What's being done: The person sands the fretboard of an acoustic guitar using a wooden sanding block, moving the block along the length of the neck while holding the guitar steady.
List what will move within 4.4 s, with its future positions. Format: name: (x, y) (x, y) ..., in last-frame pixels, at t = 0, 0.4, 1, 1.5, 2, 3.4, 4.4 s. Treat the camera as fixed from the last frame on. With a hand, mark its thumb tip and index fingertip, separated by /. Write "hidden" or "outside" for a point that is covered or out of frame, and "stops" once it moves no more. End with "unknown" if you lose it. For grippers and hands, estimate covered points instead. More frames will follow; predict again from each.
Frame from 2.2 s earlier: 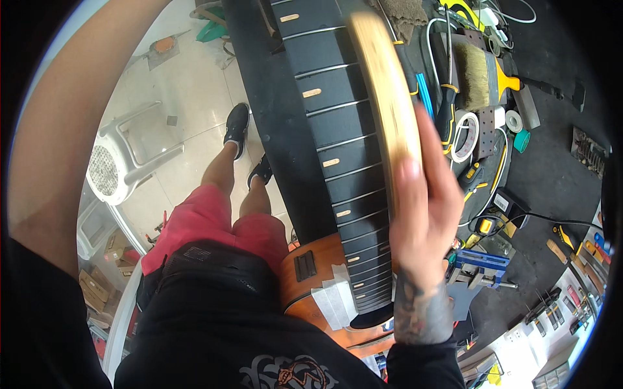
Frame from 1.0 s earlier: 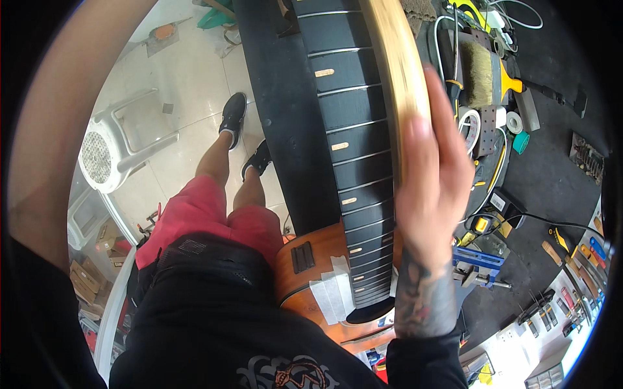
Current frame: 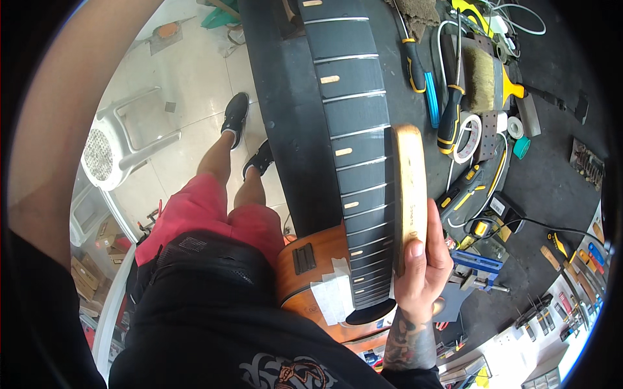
wooden sanding block: (411, 196) (406, 130) (412, 180) (407, 142) (400, 102) (449, 265) (451, 267)
left hand: outside outside outside outside outside (350, 219)/(423, 204) outside
right hand: (410, 230)/(423, 189) (408, 171)/(426, 125) (413, 216)/(426, 172) (408, 186)/(424, 142) (409, 157)/(422, 112) (443, 293)/(447, 271) (446, 290)/(452, 270)

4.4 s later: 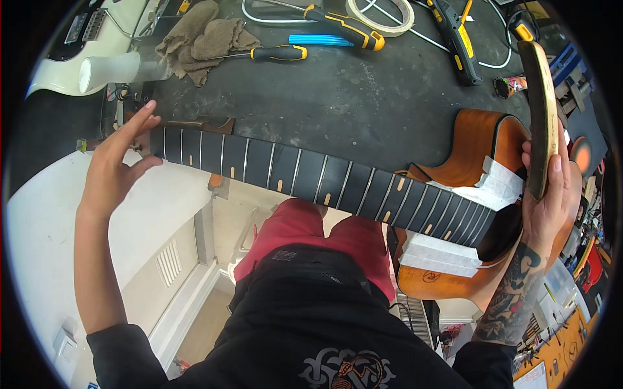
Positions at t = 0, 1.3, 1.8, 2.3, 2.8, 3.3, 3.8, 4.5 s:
wooden sanding block: (543, 119) (528, 113) (524, 115) (510, 134) (495, 138) (497, 131) (475, 158) (489, 161)
left hand: (156, 167)/(153, 102) (376, 220)/(411, 172) (438, 252)/(462, 197) (361, 207)/(323, 152) (410, 219)/(381, 158) (448, 251)/(453, 193) (297, 188)/(238, 172) (278, 199)/(328, 147)
right hand: (557, 154)/(550, 119) (542, 147)/(529, 100) (540, 150)/(525, 100) (526, 167)/(512, 122) (516, 166)/(507, 126) (521, 159)/(511, 120) (503, 190)/(491, 137) (513, 189)/(498, 142)

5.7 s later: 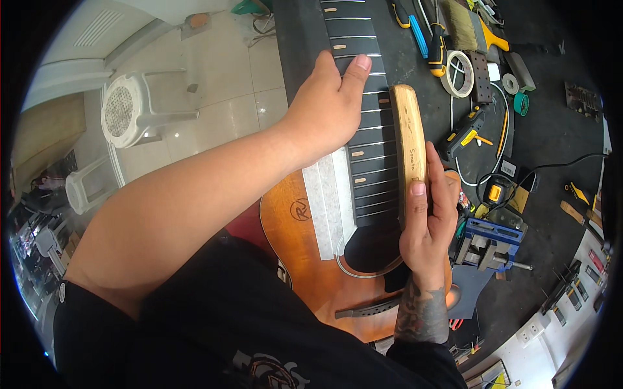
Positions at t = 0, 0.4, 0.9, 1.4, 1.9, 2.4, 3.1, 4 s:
wooden sanding block: (410, 154) (410, 142) (412, 114) (412, 113) (414, 135) (411, 139) (414, 175) (408, 150)
right hand: (419, 183)/(429, 150) (420, 173)/(427, 139) (423, 143)/(429, 114) (425, 145)/(428, 117) (428, 166)/(431, 136) (424, 150)/(427, 118) (420, 169)/(429, 139) (422, 144)/(425, 115)

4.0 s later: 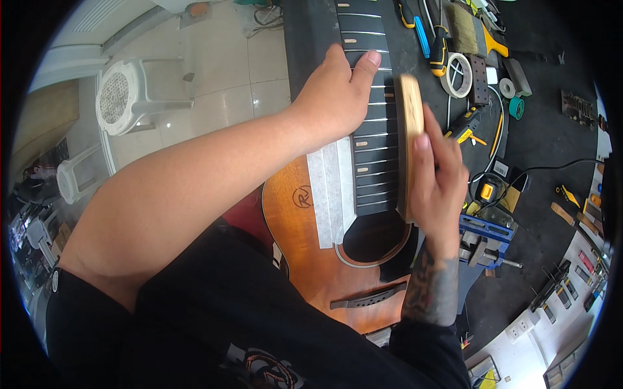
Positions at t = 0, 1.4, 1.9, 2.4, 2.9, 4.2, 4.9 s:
wooden sanding block: (410, 144) (408, 139) (412, 150) (414, 167) (412, 152) (412, 143) (413, 139)
right hand: (424, 138)/(427, 111) (421, 138)/(425, 112) (420, 143)/(426, 117) (420, 153)/(426, 127) (421, 140)/(425, 114) stops

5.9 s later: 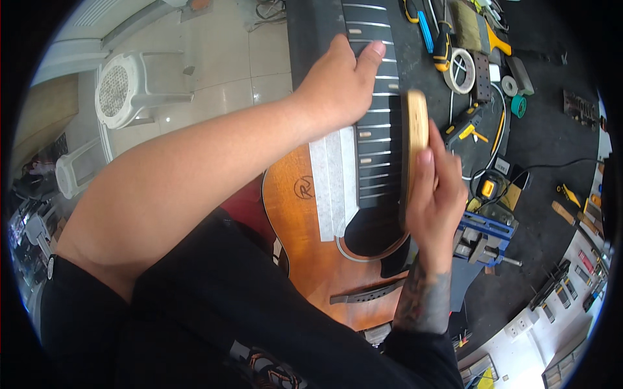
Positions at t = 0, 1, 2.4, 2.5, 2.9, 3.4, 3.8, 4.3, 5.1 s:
wooden sanding block: (416, 158) (414, 158) (411, 143) (412, 108) (411, 148) (398, 73) (421, 105) (408, 100) (401, 44)
left hand: (378, 46)/(357, 56) (377, 44)/(356, 56) (373, 46)/(355, 56) (373, 43)/(353, 57) (371, 45)/(353, 57) (369, 43)/(353, 57) (372, 44)/(352, 62) (367, 40)/(359, 53) (367, 11)/(371, 21)
right hand: (422, 142)/(428, 119) (425, 144)/(428, 117) (422, 132)/(424, 110) (424, 100)/(425, 81) (422, 133)/(425, 108) (412, 52)/(411, 41) (434, 88)/(429, 71) (412, 113)/(419, 79) (401, 56)/(415, 38)

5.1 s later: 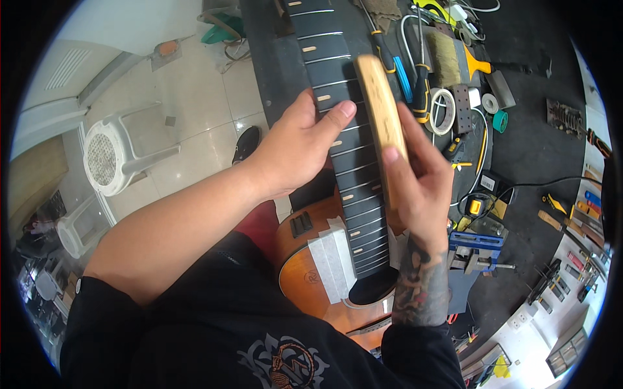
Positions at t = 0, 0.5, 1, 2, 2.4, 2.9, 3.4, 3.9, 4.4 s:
wooden sanding block: (385, 126) (391, 142) (388, 128) (384, 120) (382, 111) (382, 110) (379, 109) (362, 45) (359, 43)
left hand: (347, 98)/(351, 95) (349, 104)/(351, 96) (350, 101)/(354, 97) (348, 98)/(355, 93) (348, 98)/(353, 94) (347, 97)/(352, 95) (346, 98)/(350, 96) (351, 111)/(352, 102) (349, 116)/(353, 99)
right hand: (385, 148)/(398, 110) (389, 157)/(402, 119) (389, 148)/(400, 111) (387, 147)/(397, 111) (382, 139)/(395, 102) (383, 137)/(394, 103) (384, 137)/(395, 102) (362, 52)/(372, 29) (358, 46)/(372, 22)

